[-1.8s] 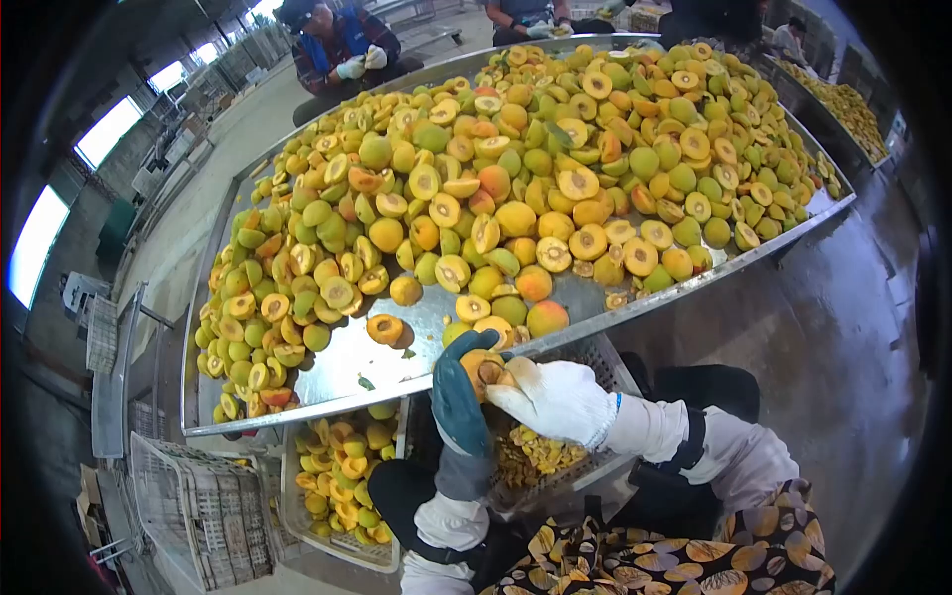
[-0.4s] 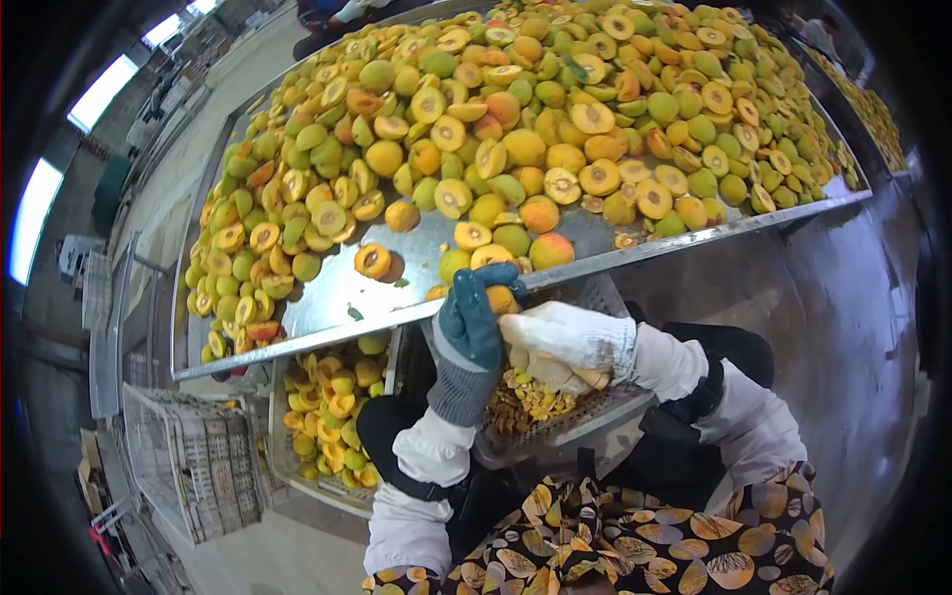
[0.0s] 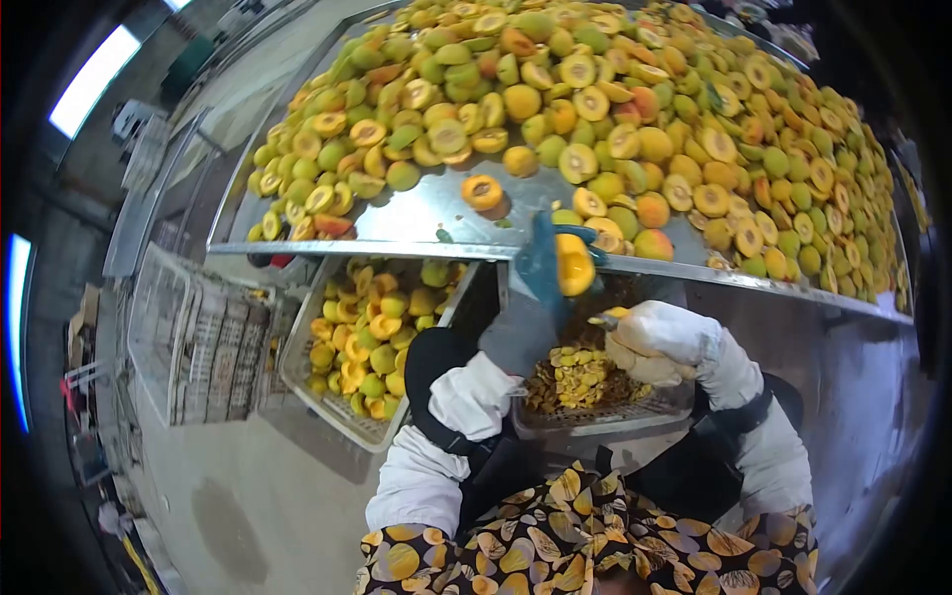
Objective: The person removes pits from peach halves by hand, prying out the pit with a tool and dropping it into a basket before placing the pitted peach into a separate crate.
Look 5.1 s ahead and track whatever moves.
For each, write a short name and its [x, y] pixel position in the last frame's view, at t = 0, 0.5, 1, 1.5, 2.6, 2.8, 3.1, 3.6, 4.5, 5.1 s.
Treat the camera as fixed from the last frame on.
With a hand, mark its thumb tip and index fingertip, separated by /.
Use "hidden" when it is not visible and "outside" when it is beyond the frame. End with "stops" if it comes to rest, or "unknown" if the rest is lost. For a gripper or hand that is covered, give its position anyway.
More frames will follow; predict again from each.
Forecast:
wooden-handled pitting tool: [613, 318] [596, 352] [581, 328] [563, 341] [674, 251] [677, 247] [667, 256] [664, 257] [653, 268] [648, 279]
orange-yellow peach half: [573, 265] [396, 293] hidden hidden hidden hidden hidden hidden hidden hidden
pale yellow-green peach half: hidden hidden hidden hidden [629, 204] [634, 222] [618, 242] [605, 244] [645, 247] [644, 262]
left hand: [534, 225]/[581, 240] [408, 305]/[374, 288] [381, 290]/[374, 300] [412, 168]/[369, 173] [624, 196]/[626, 163] [642, 228]/[628, 184] [611, 218]/[613, 195] [577, 207]/[598, 201] [615, 218]/[639, 217] [620, 236]/[642, 228]
right hand: [621, 320]/[627, 361] [581, 367]/[601, 357] [567, 348]/[590, 334] [549, 364]/[573, 347] [663, 264]/[662, 271] [681, 256]/[665, 299] [657, 265]/[665, 263] [656, 268]/[655, 273] [646, 278]/[636, 295] [654, 288]/[634, 334]

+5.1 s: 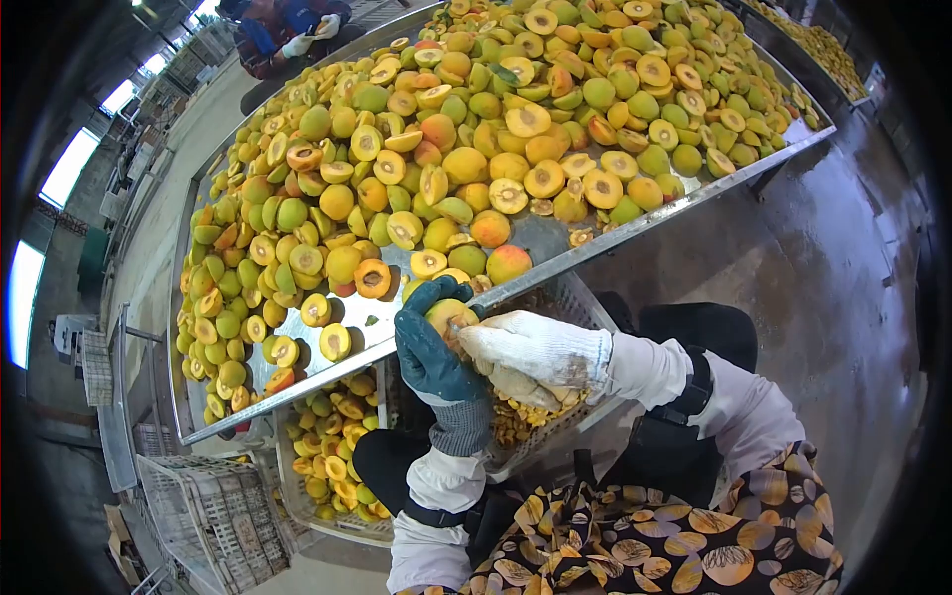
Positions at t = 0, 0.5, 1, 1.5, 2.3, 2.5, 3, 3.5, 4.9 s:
wooden-handled pitting tool: [467, 332] [486, 333] [504, 353] [495, 340] [503, 344] [510, 352] [499, 367] [507, 371] [489, 359]
pale yellow-green peach half: [451, 321] [468, 320] [486, 321] [487, 319] hidden hidden hidden hidden hidden
yellow-green peach half: [335, 342] [335, 342] [335, 342] [335, 342] [335, 342] [335, 342] [425, 351] [426, 341] [433, 319]
left hand: [405, 321]/[440, 288] [435, 309]/[455, 285] [450, 313]/[477, 284] [463, 309]/[481, 289] [336, 361]/[336, 361] [328, 341]/[305, 343] [423, 339]/[414, 319] [420, 330]/[414, 309] [396, 312]/[434, 299]
right hand: [469, 341]/[487, 382] [478, 350]/[497, 375] [495, 341]/[518, 388] [483, 351]/[516, 372] [498, 366]/[517, 337] [498, 377]/[518, 352] [460, 338]/[473, 387] [464, 347]/[487, 386] [445, 338]/[473, 376]

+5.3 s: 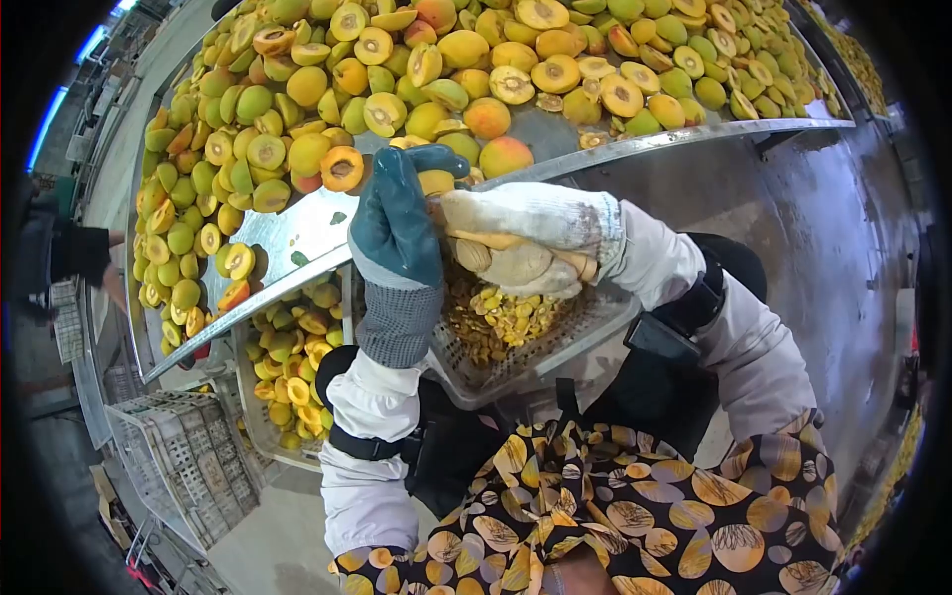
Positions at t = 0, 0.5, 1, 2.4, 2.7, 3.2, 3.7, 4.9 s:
wooden-handled pitting tool: [503, 241] [467, 253] [458, 266] [454, 228] [457, 236] [455, 233] [485, 265] [460, 267]
yellow-green peach half: [434, 187] [318, 302] hidden hidden hidden hidden hidden hidden
yellow peach half: [238, 262] [238, 262] hidden [416, 213] [425, 219] [425, 214] [429, 209] [392, 267]
left hand: [395, 167]/[439, 162] [289, 264]/[321, 276] [267, 216]/[246, 224] [346, 208]/[405, 171] [368, 211]/[411, 179] [370, 225]/[403, 175] [385, 219]/[414, 172] [345, 224]/[404, 230]
right hand: [453, 202]/[478, 267] [466, 283]/[491, 251] [450, 286]/[477, 294] [435, 254]/[467, 240] [447, 261]/[465, 258] [448, 273]/[454, 248] [445, 238]/[469, 284] [448, 301]/[478, 273]

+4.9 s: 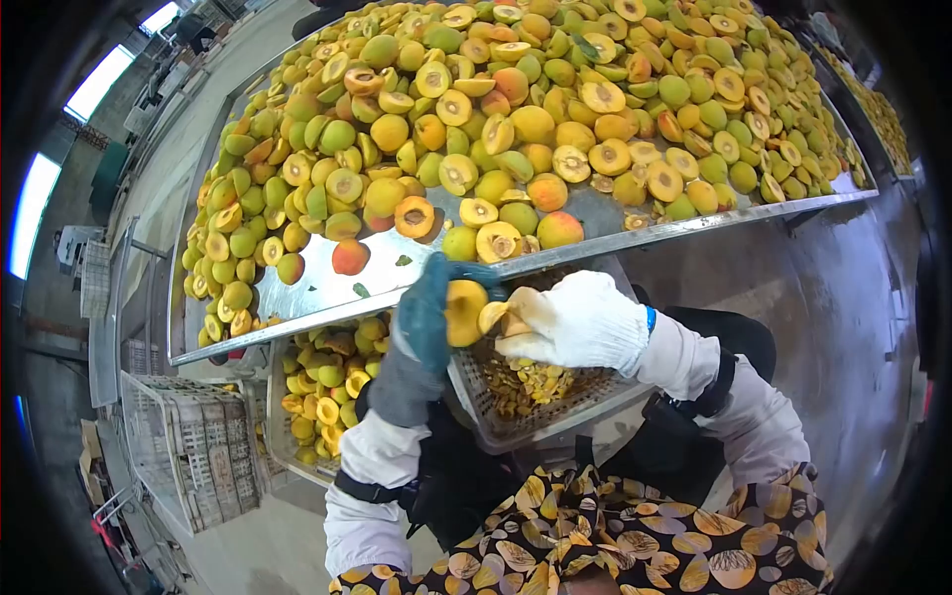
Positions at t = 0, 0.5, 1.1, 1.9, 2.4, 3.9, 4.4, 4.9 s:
wooden-handled pitting tool: [518, 321] [530, 314] [515, 277] [536, 302] [546, 326] [541, 318] [524, 292] [516, 288]
red-blushed peach half: [350, 257] [347, 243] [488, 260] [515, 269] [510, 272] hidden hidden hidden
orange peach half with dark centre: [414, 217] [414, 217] [414, 217] [414, 217] [414, 217] [486, 276] [470, 281] [492, 272]
left hand: [432, 270]/[475, 283] [367, 238]/[346, 243] [465, 239]/[482, 216] [469, 250]/[511, 237] [460, 250]/[509, 241] [473, 258]/[484, 241] [420, 258]/[458, 234] [445, 263]/[480, 231]
right hand: [504, 348]/[530, 328] [517, 332]/[542, 318] [506, 292]/[523, 284] [520, 298]/[533, 346] [529, 279]/[540, 344] [522, 291]/[524, 336] [509, 310]/[538, 298] [505, 302]/[521, 306]

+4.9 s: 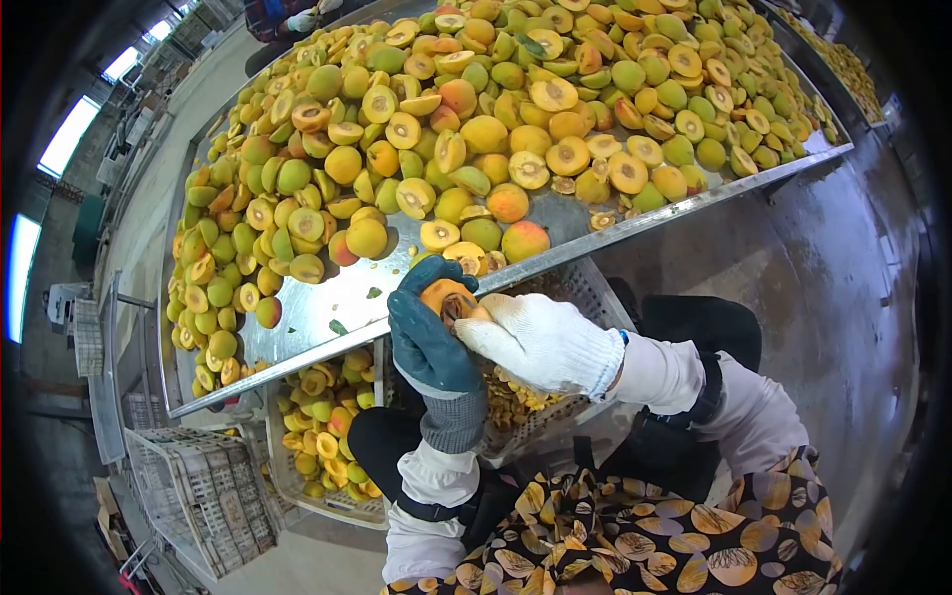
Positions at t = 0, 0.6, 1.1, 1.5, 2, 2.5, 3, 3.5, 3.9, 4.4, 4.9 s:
wooden-handled pitting tool: [476, 315] [504, 316] [543, 335] [542, 345] [519, 326] [537, 323] [500, 337] [484, 312] [507, 346] [517, 336] [525, 345]
orange peach half with dark centre: [449, 303] [484, 294] [490, 287] [501, 295] hidden hidden hidden hidden hidden hidden hidden
golden peach half: [367, 238] [367, 238] [367, 238] [367, 238] [367, 238] [374, 254] [447, 305] [464, 295] [462, 302] [495, 300] hidden
left hand: [397, 304]/[432, 263] [437, 280]/[473, 262] [441, 286]/[481, 250] [460, 280]/[506, 262] [333, 333]/[321, 336] [380, 252]/[369, 223] [428, 298]/[430, 258] [431, 291]/[437, 270] [416, 289]/[459, 267] [453, 269]/[506, 268] [318, 315]/[299, 320]
right hand: [464, 333]/[487, 331] [491, 320]/[509, 359] [516, 289]/[528, 354] [511, 305]/[530, 368] [508, 349]/[535, 329] [515, 277]/[505, 353] [480, 330]/[497, 359] [477, 331]/[477, 339] [476, 327]/[494, 362] [494, 332]/[520, 372] [516, 367]/[539, 341]

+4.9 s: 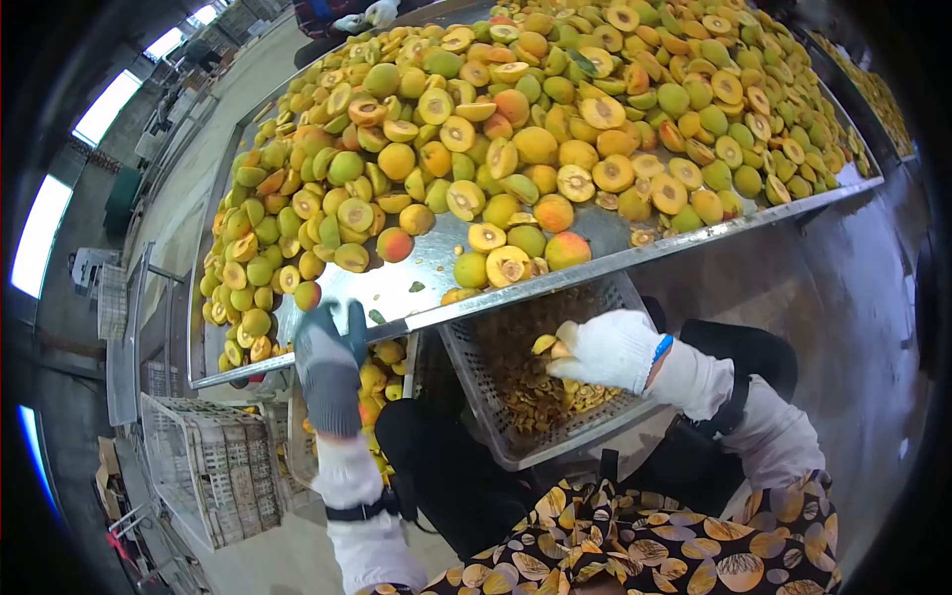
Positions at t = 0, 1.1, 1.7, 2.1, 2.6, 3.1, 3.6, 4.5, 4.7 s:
wooden-handled pitting tool: [561, 350] [563, 291] [554, 311] [539, 320] [557, 330] [569, 337] [556, 335] [573, 353] [566, 358]
dull yellow peach half: [355, 214] [524, 311] [496, 312] [516, 308] [534, 307] [553, 313] [544, 320] [532, 306] [532, 309]
left hand: [363, 301]/[341, 305] [533, 307]/[517, 264] [497, 292]/[494, 271] [480, 292]/[508, 274] [509, 303]/[526, 272] [523, 283]/[558, 287] [516, 282]/[553, 298] [497, 293]/[539, 276] [488, 298]/[534, 271]
right hand: [550, 369]/[574, 347] [536, 311]/[556, 287] [534, 328]/[552, 331] [523, 340]/[547, 331] [545, 332]/[556, 380] [556, 328]/[564, 380] [542, 352]/[551, 357] [556, 314]/[562, 377] [548, 322]/[557, 377]

